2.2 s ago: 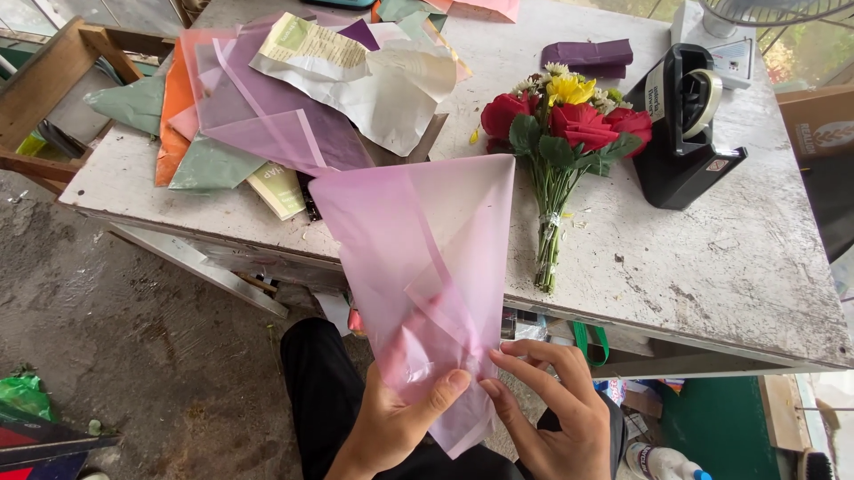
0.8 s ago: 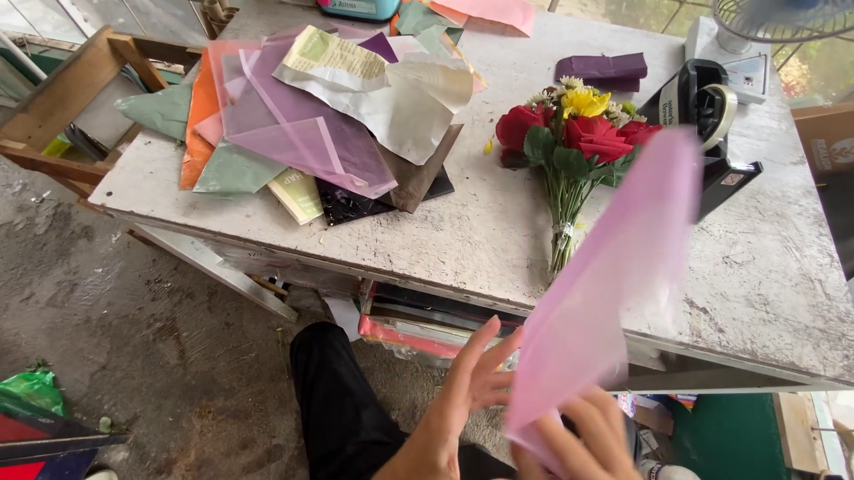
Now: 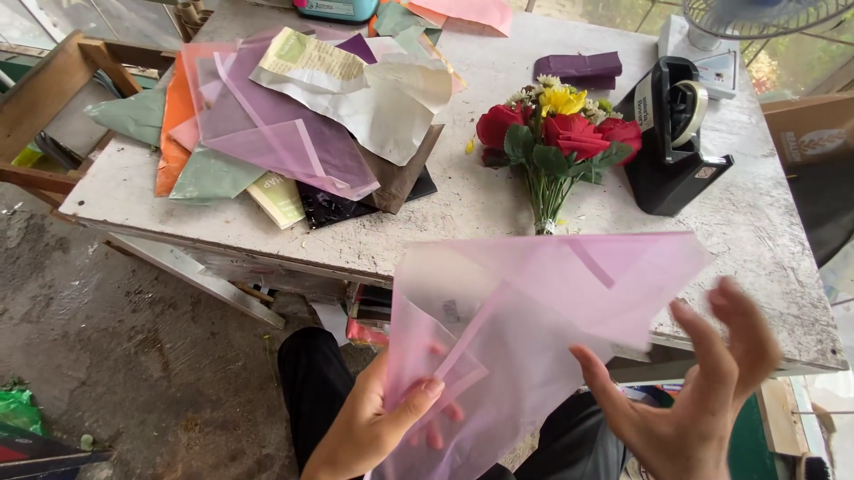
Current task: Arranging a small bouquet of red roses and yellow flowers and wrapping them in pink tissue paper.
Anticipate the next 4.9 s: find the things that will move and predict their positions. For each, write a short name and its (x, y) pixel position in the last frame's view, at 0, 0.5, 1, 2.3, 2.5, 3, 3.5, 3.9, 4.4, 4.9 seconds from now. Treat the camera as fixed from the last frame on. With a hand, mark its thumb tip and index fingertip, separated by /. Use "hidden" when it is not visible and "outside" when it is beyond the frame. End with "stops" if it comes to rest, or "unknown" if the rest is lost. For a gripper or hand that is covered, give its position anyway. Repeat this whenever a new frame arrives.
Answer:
translucent pink wrapping sheet: (514, 327) (514, 363) (438, 331) (432, 303) (463, 276) (482, 307) (482, 305) (489, 314) (508, 301) (510, 268)
left hand: (439, 387)/(450, 368) (286, 332)/(387, 298) (415, 373)/(407, 309) (410, 349)/(371, 302) (436, 400)/(413, 375) (501, 392)/(502, 380) (502, 387)/(501, 379) (491, 419)/(525, 382) (510, 364)/(518, 377) (481, 353)/(498, 362)
right hand: (587, 344)/(675, 310) (665, 337)/(655, 327) (556, 398)/(573, 379) (578, 355)/(568, 347) (572, 367)/(560, 360) (544, 385)/(538, 373) (523, 391)/(530, 375) (541, 398)/(541, 385) (515, 427)/(510, 398) (513, 427)/(507, 412)

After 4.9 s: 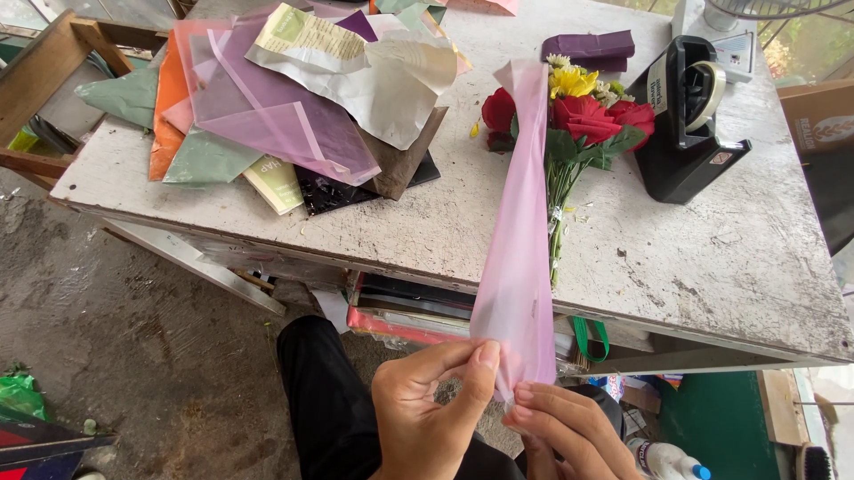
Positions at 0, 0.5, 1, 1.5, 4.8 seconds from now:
translucent pink wrapping sheet: (518, 260) (388, 228) (421, 99) (419, 179) (419, 179)
left hand: (487, 350)/(504, 358) (315, 252)/(330, 243) (499, 159)/(495, 152) (512, 374)/(542, 333) (435, 374)/(443, 353)
right hand: (519, 425)/(512, 409) (565, 474)/(569, 442) (544, 423)/(532, 412) (522, 419)/(529, 395) unknown

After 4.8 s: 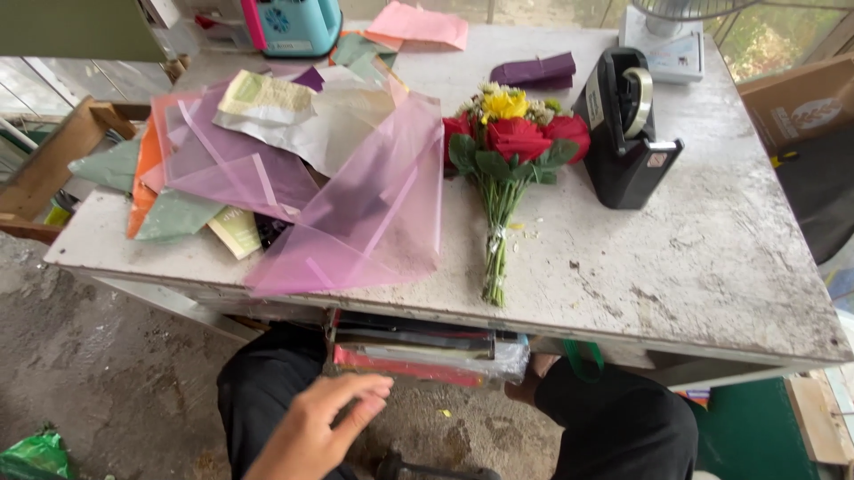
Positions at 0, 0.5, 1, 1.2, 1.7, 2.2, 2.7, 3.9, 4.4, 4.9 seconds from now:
translucent pink wrapping sheet: (367, 213) (373, 212) (343, 177) (357, 207) (323, 238) (391, 270) (417, 265) (391, 310) (392, 344) (328, 294)
left hand: (378, 406)/(390, 383) (337, 204)/(320, 178) (298, 239)/(302, 220) (301, 271)/(307, 251) (283, 295)/(279, 271) (327, 320)/(339, 292) (338, 327)/(348, 298) (313, 302)/(228, 258) (315, 278)/(308, 214) (263, 199)/(281, 191)

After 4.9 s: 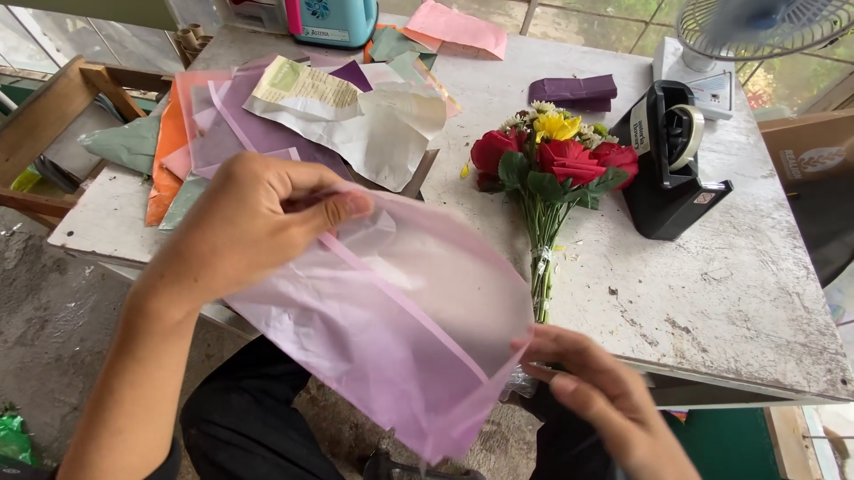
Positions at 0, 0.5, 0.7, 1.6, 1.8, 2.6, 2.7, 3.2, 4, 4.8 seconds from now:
translucent pink wrapping sheet: (400, 313) (387, 278) (405, 276) (415, 244) (416, 249) (488, 261) (492, 264) (494, 261) (531, 254) (536, 260)
bouquet of red roses and yellow flowers: (551, 187) (551, 187) (551, 187) (551, 187) (543, 183) (611, 205) (595, 236) (553, 227) (568, 206) (568, 218)
left hand: (363, 216)/(374, 207) (364, 181)/(351, 200) (360, 169)/(312, 182) (461, 329)/(476, 294) (465, 336)/(481, 301) (543, 352)/(553, 313) (550, 351)/(558, 311) (553, 350)/(556, 313) (574, 333)/(581, 302) (547, 331)/(543, 296)
right hand: (559, 380)/(525, 335) (478, 374)/(472, 369) (498, 345)/(508, 327) (533, 274)/(567, 265) (519, 276)/(545, 288) (589, 341)/(574, 330) (580, 371)/(569, 355) (556, 326)/(577, 360) (571, 298)/(583, 332) (564, 313)/(589, 301)

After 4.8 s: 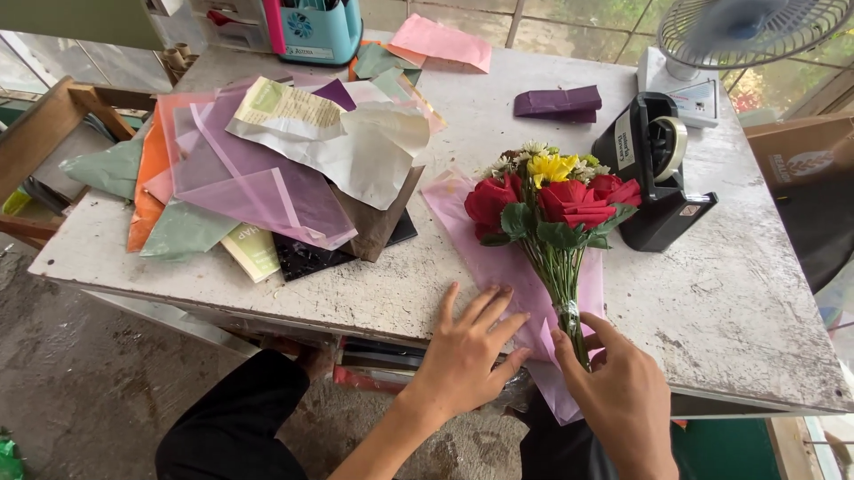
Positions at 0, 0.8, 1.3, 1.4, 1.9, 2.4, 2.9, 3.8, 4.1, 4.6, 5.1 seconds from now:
left hand: (533, 351)/(530, 313) (553, 318)/(531, 349) (536, 320)/(527, 336) (537, 321)/(524, 339) (526, 324)/(516, 342) (520, 329)/(515, 341) (528, 325)/(518, 340) (513, 319)/(503, 330) (510, 318)/(502, 331) (527, 296)/(497, 256) (526, 287)/(495, 247)
right hand: (551, 332)/(576, 317) (560, 331)/(573, 317) (559, 330)/(577, 314) (551, 330)/(574, 315) (478, 376)/(487, 341) (479, 375)/(490, 348) (512, 373)/(523, 367) (554, 345)/(574, 335) (549, 348)/(567, 337) (577, 353)/(600, 354) (557, 342)/(575, 336)

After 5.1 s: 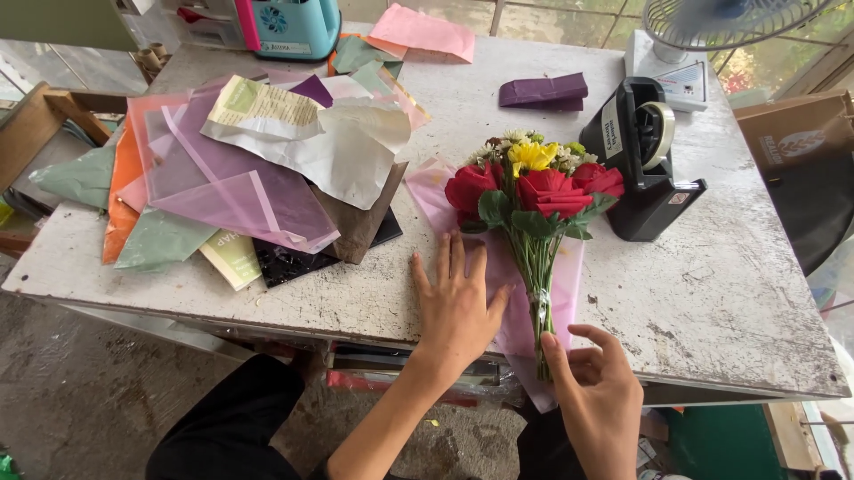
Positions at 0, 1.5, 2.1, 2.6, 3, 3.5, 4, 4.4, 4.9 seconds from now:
left hand: (514, 283)/(482, 243) (518, 292)/(469, 242) (506, 276)/(472, 240) (489, 277)/(456, 229) (484, 276)/(448, 224) (476, 272)/(419, 222) (493, 283)/(483, 273) (491, 286)/(477, 262) (500, 296)/(500, 294)
right hand: (546, 339)/(565, 331) (535, 331)/(548, 337) (534, 331)/(546, 337) (532, 333)/(547, 332) (532, 333)/(549, 329) (532, 331)/(547, 332) (534, 330)/(546, 332) (533, 326)/(548, 325) (538, 328)/(554, 326)

